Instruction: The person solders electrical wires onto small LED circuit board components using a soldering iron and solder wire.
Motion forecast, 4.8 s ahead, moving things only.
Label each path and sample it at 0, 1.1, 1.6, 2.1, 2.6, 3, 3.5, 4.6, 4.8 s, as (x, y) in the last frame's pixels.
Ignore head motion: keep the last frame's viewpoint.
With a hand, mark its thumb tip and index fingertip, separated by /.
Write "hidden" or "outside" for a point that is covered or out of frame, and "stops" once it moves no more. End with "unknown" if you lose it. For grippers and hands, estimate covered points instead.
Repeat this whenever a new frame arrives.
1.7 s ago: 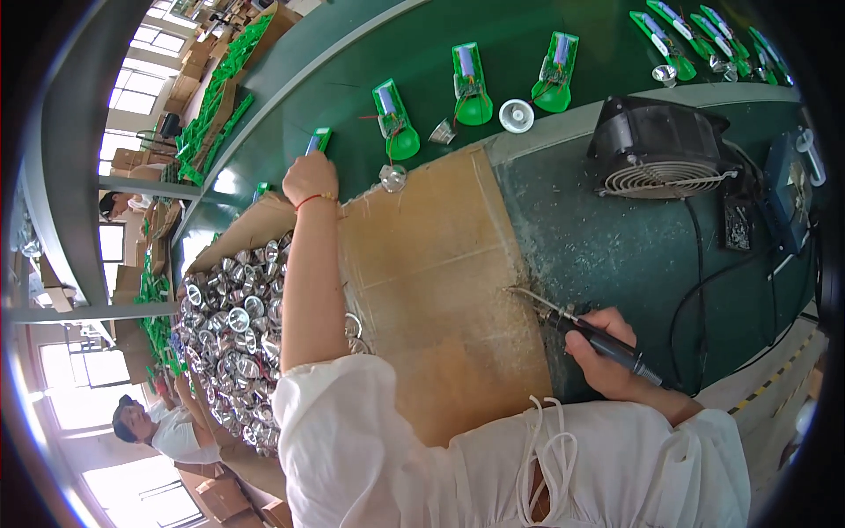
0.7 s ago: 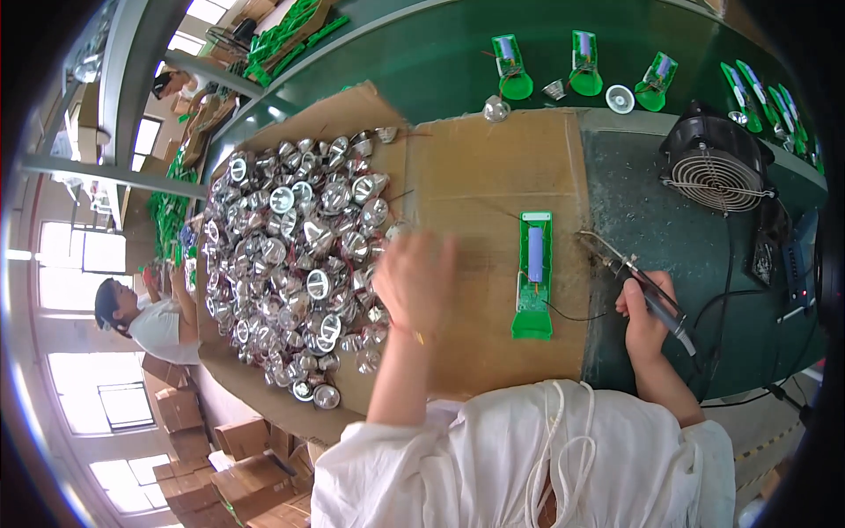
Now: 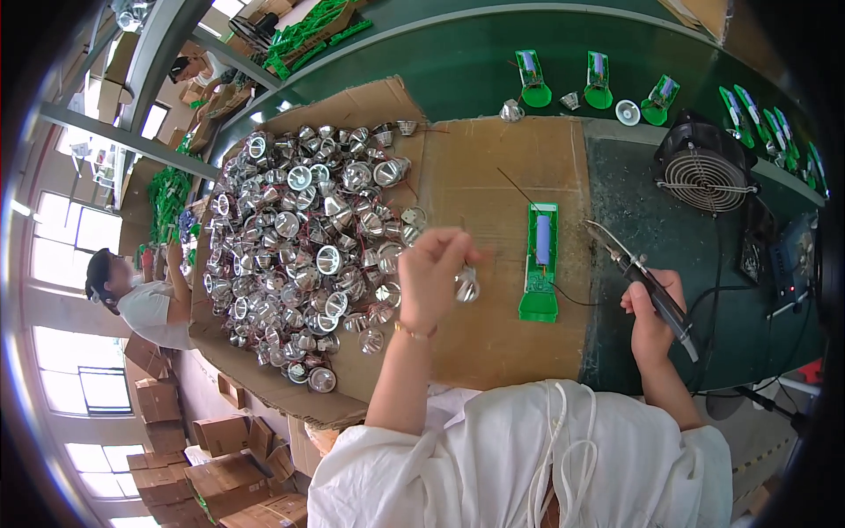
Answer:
soldering iron: (651, 289) (626, 324) (661, 322) (619, 333) (629, 330) (649, 319) (647, 313) (660, 299) (665, 298)
green lamp housing with battery: (540, 261) (540, 261) (540, 261) (540, 261) (540, 261) (537, 262) (497, 112) (533, 87) (533, 87)
silver LED reflector cup: (463, 282) hidden (493, 320) (509, 341) (509, 342) (499, 341) (480, 158) (496, 108) (496, 108)
left hand: (463, 235)/(469, 239) (527, 287)/(518, 296) (511, 316)/(514, 298) (528, 302)/(523, 301) (528, 300)/(522, 302) (518, 300)/(509, 301) (495, 124)/(487, 124) (531, 140)/(524, 126) (531, 141)/(527, 127)
right hand: (636, 282)/(645, 275) (611, 316)/(618, 314) (650, 312)/(656, 307) (601, 329)/(613, 326) (614, 323)/(622, 320) (633, 309)/(641, 307) (635, 300)/(642, 298) (658, 306)/(665, 294) (662, 300)/(668, 288)

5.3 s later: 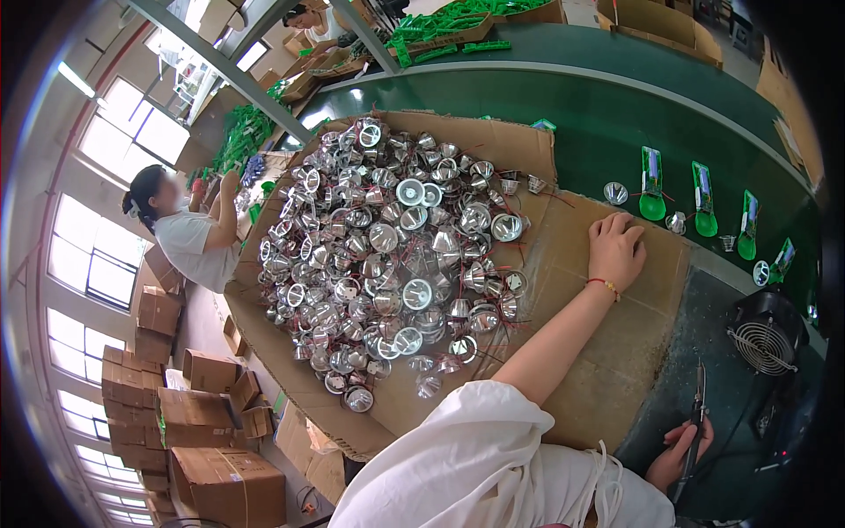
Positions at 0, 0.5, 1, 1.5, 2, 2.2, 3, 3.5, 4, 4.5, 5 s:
soldering iron: (696, 422) (696, 423) (688, 432) (676, 434) (666, 435) (666, 432) (664, 429) (673, 432) (673, 430) (673, 433) (680, 432)
left hand: (639, 241)/(640, 229) (638, 241)/(639, 230) (637, 243)/(638, 229) (629, 235)/(630, 231) (621, 234)/(620, 230) (620, 236)/(620, 233) (618, 238)/(619, 235) (624, 240)/(623, 238) (621, 231)/(620, 228) (573, 369)/(571, 335) (491, 311)/(459, 278)
right hand: (696, 423)/(701, 412) (696, 421)/(701, 410) (686, 424)/(694, 414) (671, 423)/(684, 415) (663, 417)/(676, 409) (663, 416)/(677, 409) (659, 417)/(671, 407) (668, 422)/(678, 413) (670, 418)/(681, 408) (672, 419)/(679, 409) (677, 422)/(684, 410)

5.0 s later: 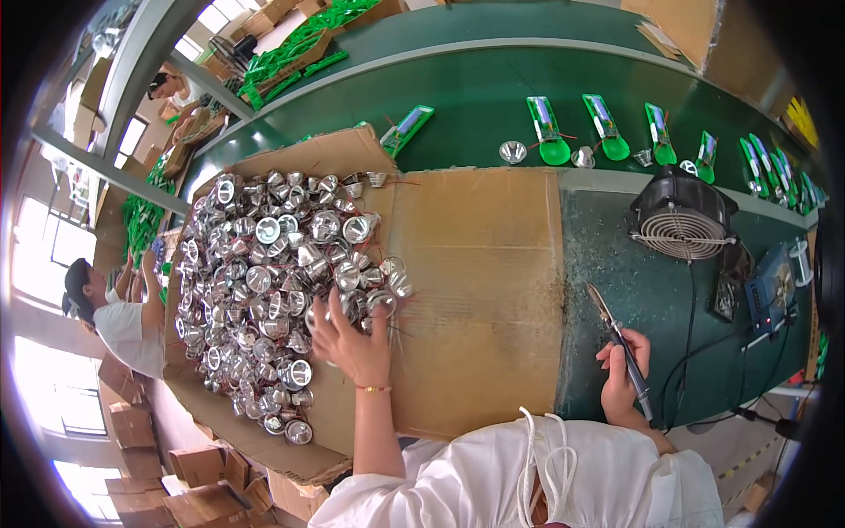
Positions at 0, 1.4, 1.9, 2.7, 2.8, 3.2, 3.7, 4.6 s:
soldering iron: (626, 354) (628, 346) (624, 349) (619, 358) (621, 363) (619, 357) (625, 355) (593, 372)
green lamp housing with battery: (405, 132) (405, 132) (405, 132) (413, 129) (424, 131) (506, 267) (515, 296) (515, 296)
left hand: (377, 309)/(333, 290) (337, 259)/(289, 249) (339, 285)/(291, 282) (409, 155)/(393, 139) (420, 156)/(403, 149) (518, 303)/(488, 291) (443, 274)/(440, 266) (501, 329)/(495, 333)
right hand: (616, 346)/(621, 330) (626, 340)/(624, 326) (623, 343)/(620, 330) (615, 360)/(617, 342) (614, 361)/(615, 343) (612, 351)/(614, 335) (618, 344)/(619, 330) (572, 365)/(581, 359)

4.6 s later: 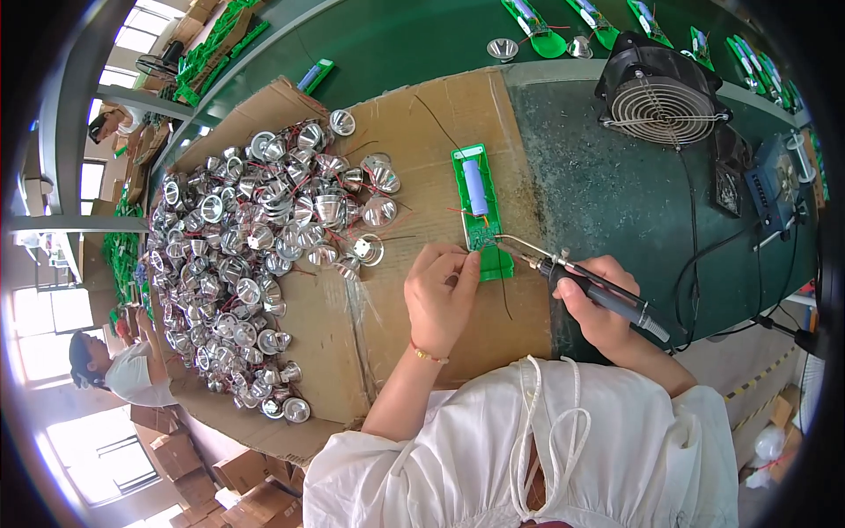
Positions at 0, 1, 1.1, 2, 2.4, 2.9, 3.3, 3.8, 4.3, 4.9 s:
soldering iron: (590, 286) (581, 274) (582, 274) (624, 258) (618, 271) (626, 254) (630, 254) (626, 270) (589, 309) (585, 304)
green lamp housing with battery: (481, 213) (481, 213) (481, 213) (483, 82) (491, 18) stops
green lamp housing with battery: (314, 77) (314, 77) (314, 77) (314, 77) (330, 72) (459, 194) (479, 227) stops
silver LED reflector cup: hidden hidden hidden (499, 152) (488, 44) stops
silver LED reflector cup: hidden hidden hidden hidden hidden hidden hidden (359, 254) (454, 321) hidden
left hand: (473, 253)/(468, 259) (474, 253)/(469, 259) (474, 253)/(469, 259) (461, 143)/(455, 160) (323, 85)/(313, 66) (474, 193)/(432, 142) (378, 183)/(363, 178) (317, 243)/(315, 236) (448, 279)/(442, 279) (468, 263)/(459, 268)
right hand: (563, 281)/(573, 273) (556, 266)/(564, 263) (556, 266)/(563, 263) (605, 246)/(610, 245) (593, 264)/(604, 254) (607, 242)/(610, 241) (608, 238)/(610, 234) (603, 252)/(608, 245) (567, 305)/(576, 290) (559, 297)/(570, 290)

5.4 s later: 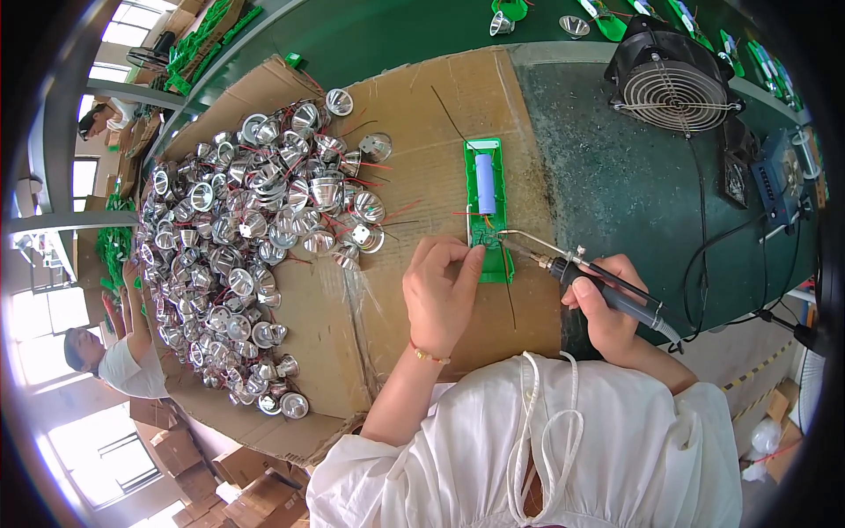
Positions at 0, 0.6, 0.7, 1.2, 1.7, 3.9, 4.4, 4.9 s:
soldering iron: (591, 284) (593, 279) (593, 280) (597, 277) (639, 253) (633, 266) (632, 263) (627, 258)
green lamp housing with battery: (487, 210) (487, 210) (487, 210) (487, 210) (485, 195) outside stops
silver LED reflector cup: hidden hidden hidden hidden (481, 303) (482, 34) stops
left hand: (477, 249)/(466, 253) (475, 253)/(467, 255) (475, 254)/(468, 255) (476, 253)/(467, 256) (465, 235)/(463, 244) unknown
right hand: (578, 280)/(586, 272) (567, 271)/(576, 266) (566, 270)/(574, 267) (573, 269)/(581, 263) (620, 236)/(623, 235) (604, 248)/(612, 243) (601, 246)/(609, 242) (601, 246)/(606, 237)

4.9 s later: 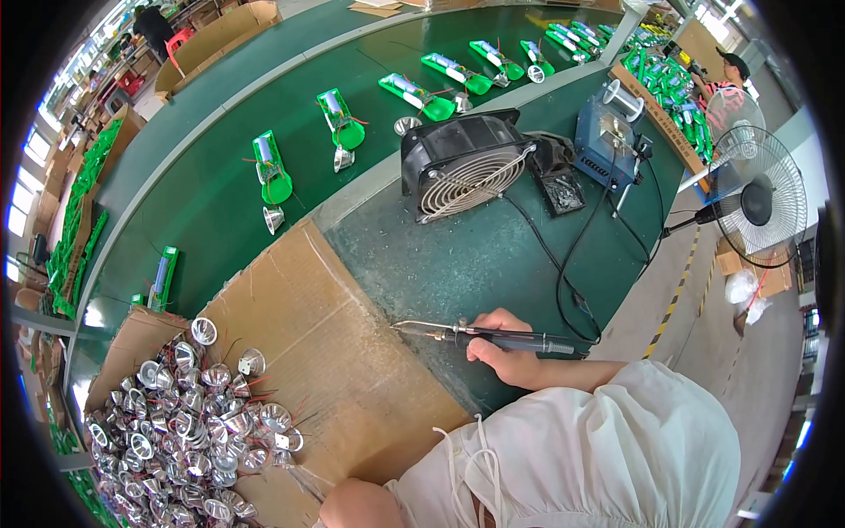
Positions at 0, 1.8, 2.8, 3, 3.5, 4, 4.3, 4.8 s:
soldering iron: (499, 338) (497, 345) (485, 356) (488, 349) (490, 333) (494, 335) (503, 343) (509, 392)
green lamp housing with battery: (162, 279) (162, 279) (171, 251) (202, 253) (379, 381) stops
silver LED reflector cup: hidden hidden hidden hidden hidden (280, 435) (382, 457) (404, 454)
right hand: (471, 345)/(472, 333) (468, 352)/(468, 339) (459, 365)/(458, 347) (457, 350)/(457, 339) (462, 334)/(460, 324) (459, 341)/(457, 333) (477, 350)/(477, 337) (486, 403)/(484, 387)

